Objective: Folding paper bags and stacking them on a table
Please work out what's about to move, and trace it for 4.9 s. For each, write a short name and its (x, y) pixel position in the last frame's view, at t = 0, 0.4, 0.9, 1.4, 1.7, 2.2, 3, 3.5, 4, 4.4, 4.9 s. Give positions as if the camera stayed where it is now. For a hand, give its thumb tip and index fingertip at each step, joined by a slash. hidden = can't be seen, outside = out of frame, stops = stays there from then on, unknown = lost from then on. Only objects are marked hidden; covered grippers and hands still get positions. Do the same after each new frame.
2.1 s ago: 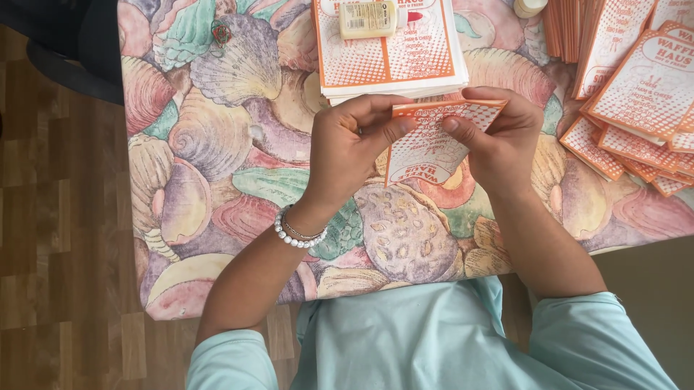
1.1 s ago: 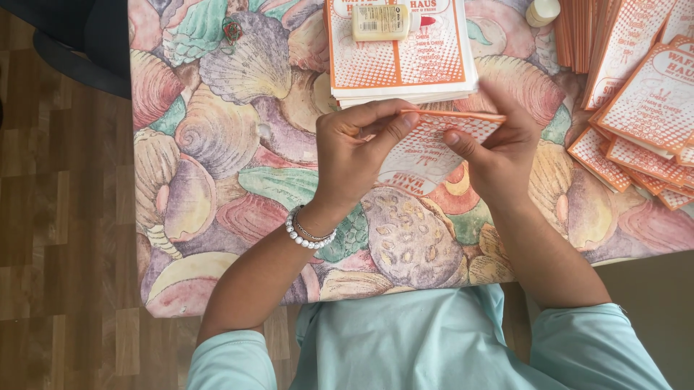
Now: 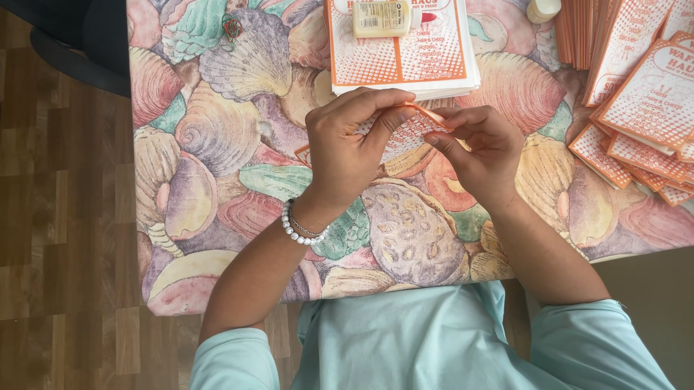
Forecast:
folded orange and white paper bag: (399, 135) (387, 133) (409, 126) (411, 124) (414, 124) (415, 129) (416, 146) (435, 172) (416, 117) (421, 114) (428, 170)
left hand: (410, 102)/(413, 98) (395, 94)/(394, 91) (395, 96)/(393, 87) (398, 98)/(395, 91) (402, 103)/(397, 94) (401, 105)/(396, 96) (405, 110)/(400, 103) (406, 110)/(405, 107) (375, 99)/(375, 90) (377, 101)/(376, 92) (383, 163)/(388, 154)
right hand: (433, 135)/(450, 125) (427, 145)/(436, 130) (457, 123)/(469, 99) (464, 123)/(473, 111) (467, 124)/(477, 118) (469, 120)/(477, 114) (479, 118)/(486, 110) (475, 104)/(479, 105) (374, 148)/(390, 141) (394, 139)/(402, 140) (416, 204)/(414, 204)

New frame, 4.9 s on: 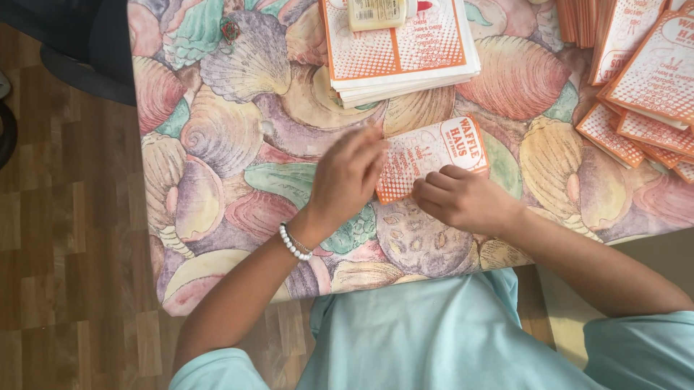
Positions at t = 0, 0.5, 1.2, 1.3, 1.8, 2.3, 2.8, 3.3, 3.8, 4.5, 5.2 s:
folded orange and white paper bag: (430, 158) (429, 154) (424, 155) (424, 156) (426, 155) (427, 155) (426, 155) (425, 154) (413, 164) (424, 154) (423, 156)
left hand: (384, 153)/(390, 144) (396, 192)/(398, 152) (396, 195)/(410, 158) (395, 195)/(410, 159) (393, 196)/(409, 151) (393, 197)/(410, 150) (393, 197)/(411, 150) (394, 197)/(411, 149) (393, 198)/(409, 150) (393, 196)/(401, 149) (385, 197)/(394, 157)
right hand: (421, 193)/(419, 193) (422, 190)/(419, 190) (449, 184)/(446, 184) (451, 182)/(447, 183) (457, 178)/(454, 181) (459, 178)/(458, 180) (456, 181)/(451, 181) (456, 179)/(449, 178) (425, 143)/(408, 133) (458, 183)/(443, 182) (454, 188)/(440, 184)

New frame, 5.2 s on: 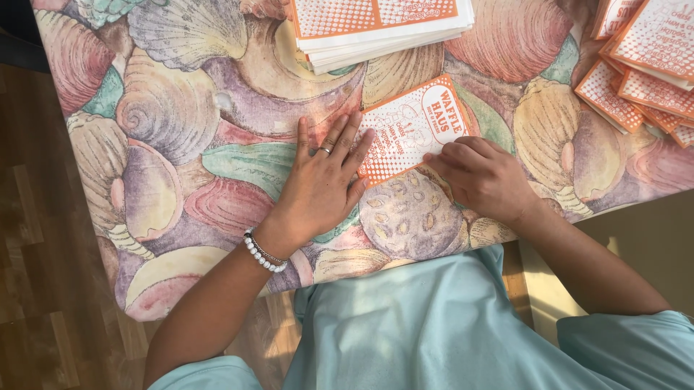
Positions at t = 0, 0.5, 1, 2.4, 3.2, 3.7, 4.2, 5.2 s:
folded orange and white paper bag: (409, 130) (410, 130) (407, 130) (430, 144) outside (685, 18) stops
unfolded printed paper sheet: (376, 13) (376, 13) (376, 13) (376, 13) (376, 13) (376, 13) outside outside
left hand: (368, 179)/(376, 132) (368, 183)/(380, 136) (366, 183)/(375, 130) (421, 110)/(408, 112) (432, 78)/(432, 76) (341, 46)/(329, 29) (323, 4)/outside (321, 9)/outside
right hand: (444, 166)/(427, 161) (469, 156)/(455, 153) (476, 152)/(462, 151) (425, 108)/(436, 87) outside (447, 14)/outside (360, 8)/(362, 10) (351, 13)/outside

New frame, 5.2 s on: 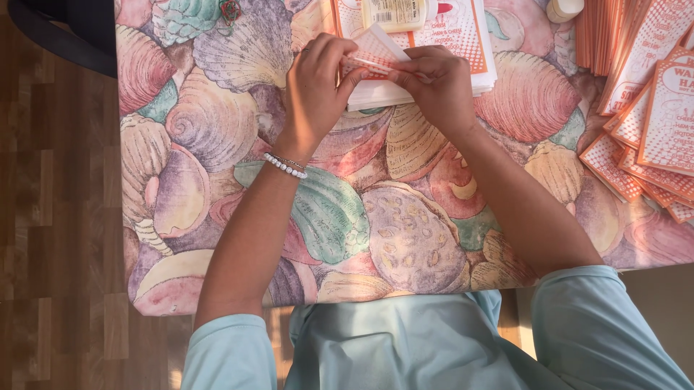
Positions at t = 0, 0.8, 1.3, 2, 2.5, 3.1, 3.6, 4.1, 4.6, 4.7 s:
small glue bottle with red tip: (398, 12) (398, 12) (398, 12) (393, 10) outside outside stops
unfolded printed paper sheet: (412, 35) (409, 35) (409, 35) (407, 37) (415, 27) outside (417, 70) (407, 97) stops
left hand: (368, 68)/(352, 53) (371, 73)/(362, 70) (365, 71)/(369, 65) (356, 46)/(361, 50) (360, 35)/(345, 49) outside (319, 74)/(320, 80) (322, 102)/(331, 106) (324, 109)/(336, 106) (323, 112)/(334, 113)
right hand: (391, 73)/(395, 63) (393, 66)/(397, 63) (389, 75)/(394, 68) (404, 26)/outside outside (404, 26)/outside (445, 99)/(467, 77) (444, 124)/(464, 105) (449, 119)/(474, 96) (451, 118)/(476, 98)

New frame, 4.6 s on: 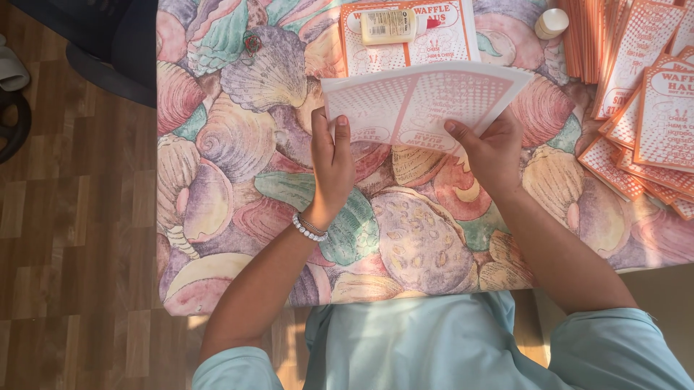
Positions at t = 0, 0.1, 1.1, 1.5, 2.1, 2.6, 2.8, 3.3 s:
unfolded printed paper sheet: (409, 106) (409, 107) (411, 111) (411, 110) (413, 102) (404, 100) (401, 100) (430, 156)
left hand: (334, 118)/(344, 117) (332, 123)/(342, 124) (333, 122)/(345, 116) (334, 123)/(346, 116) (341, 124)/(353, 119) (343, 120)/(345, 136) (342, 120)/(347, 133) (352, 160)/(353, 178)
right hand: (446, 125)/(469, 104) (449, 125)/(471, 106) (448, 126)/(468, 106) (449, 125)/(468, 107) (447, 129)/(460, 111) (393, 86)/(406, 42) (378, 59)/(383, 39) (416, 79)/(419, 86)

